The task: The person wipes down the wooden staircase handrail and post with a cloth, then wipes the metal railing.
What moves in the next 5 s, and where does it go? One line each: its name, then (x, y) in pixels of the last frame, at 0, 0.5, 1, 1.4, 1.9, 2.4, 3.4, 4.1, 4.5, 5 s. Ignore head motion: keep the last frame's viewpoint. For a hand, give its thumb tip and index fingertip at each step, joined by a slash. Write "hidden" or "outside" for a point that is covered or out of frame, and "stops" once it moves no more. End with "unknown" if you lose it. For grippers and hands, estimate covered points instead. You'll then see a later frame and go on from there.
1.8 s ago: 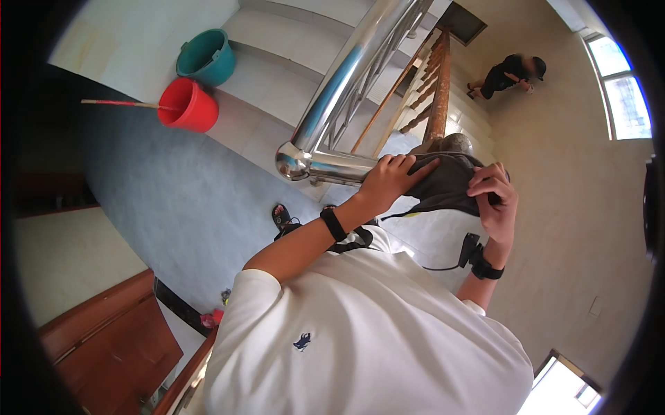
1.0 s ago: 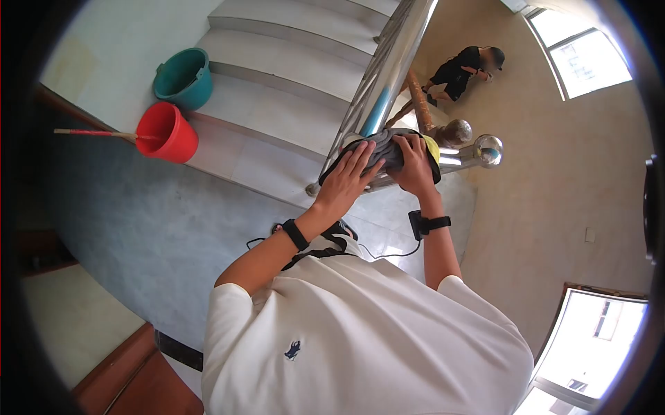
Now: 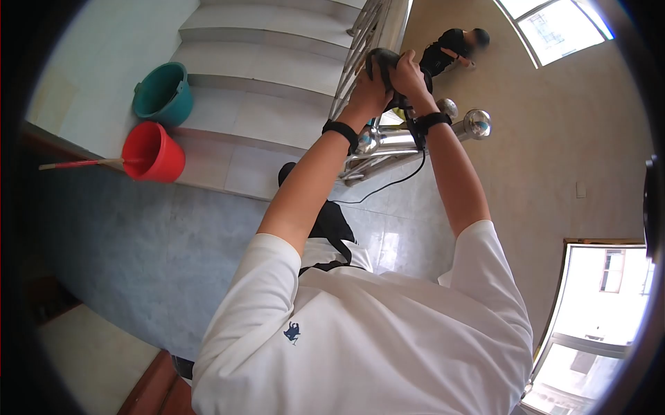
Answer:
gray and yellow cleaning cloth: (387, 67) (381, 92) (367, 108) (375, 77) (382, 62) (375, 92) (382, 74) (377, 132) (420, 121) (389, 148)
left hand: (392, 93)/(369, 56) (380, 122)/(363, 92) (375, 144)/(348, 138) (386, 108)/(364, 92) (391, 91)/(365, 73) (377, 123)/(353, 96) (386, 98)/(376, 73) (357, 159)/(356, 132) (411, 151)/(419, 127) (361, 175)/(369, 164)
right hand: (388, 64)/(406, 58) (378, 90)/(379, 93) (358, 117)/(388, 110) (374, 85)/(402, 69) (372, 64)/(400, 65) (371, 96)/(377, 93) (385, 83)/(394, 70) (377, 154)/(382, 126) (434, 136)/(442, 121) (384, 163)/(399, 136)

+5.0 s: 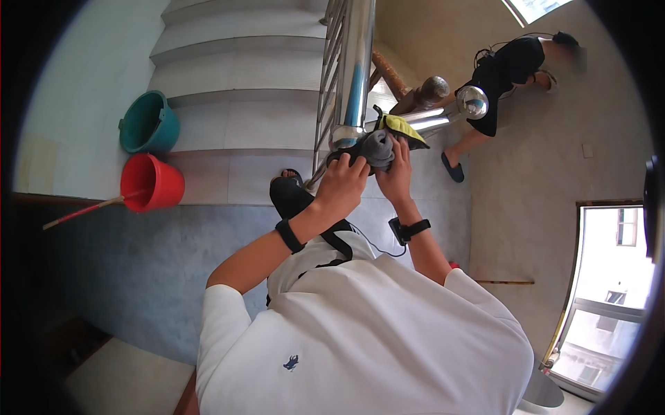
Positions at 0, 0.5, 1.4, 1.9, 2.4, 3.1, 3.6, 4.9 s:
gray and yellow cleaning cloth: (378, 146) (410, 127) (380, 127) (369, 108) (359, 112) (361, 129) (357, 103) (429, 117)
left hand: (354, 181)/(360, 168) (403, 142)/(390, 115) (373, 161)/(357, 130) (370, 131)/(333, 101) (367, 139)/(355, 130) (334, 164)/(333, 150) (336, 101)/(346, 117) (412, 106)/(411, 104)
right hand: (377, 163)/(388, 132) (410, 138)/(440, 128) (399, 143)/(419, 124) (376, 109)/(386, 107) (354, 116)/(367, 107) (358, 139)/(378, 120) (352, 115)/(374, 93) (416, 145)/(427, 118)

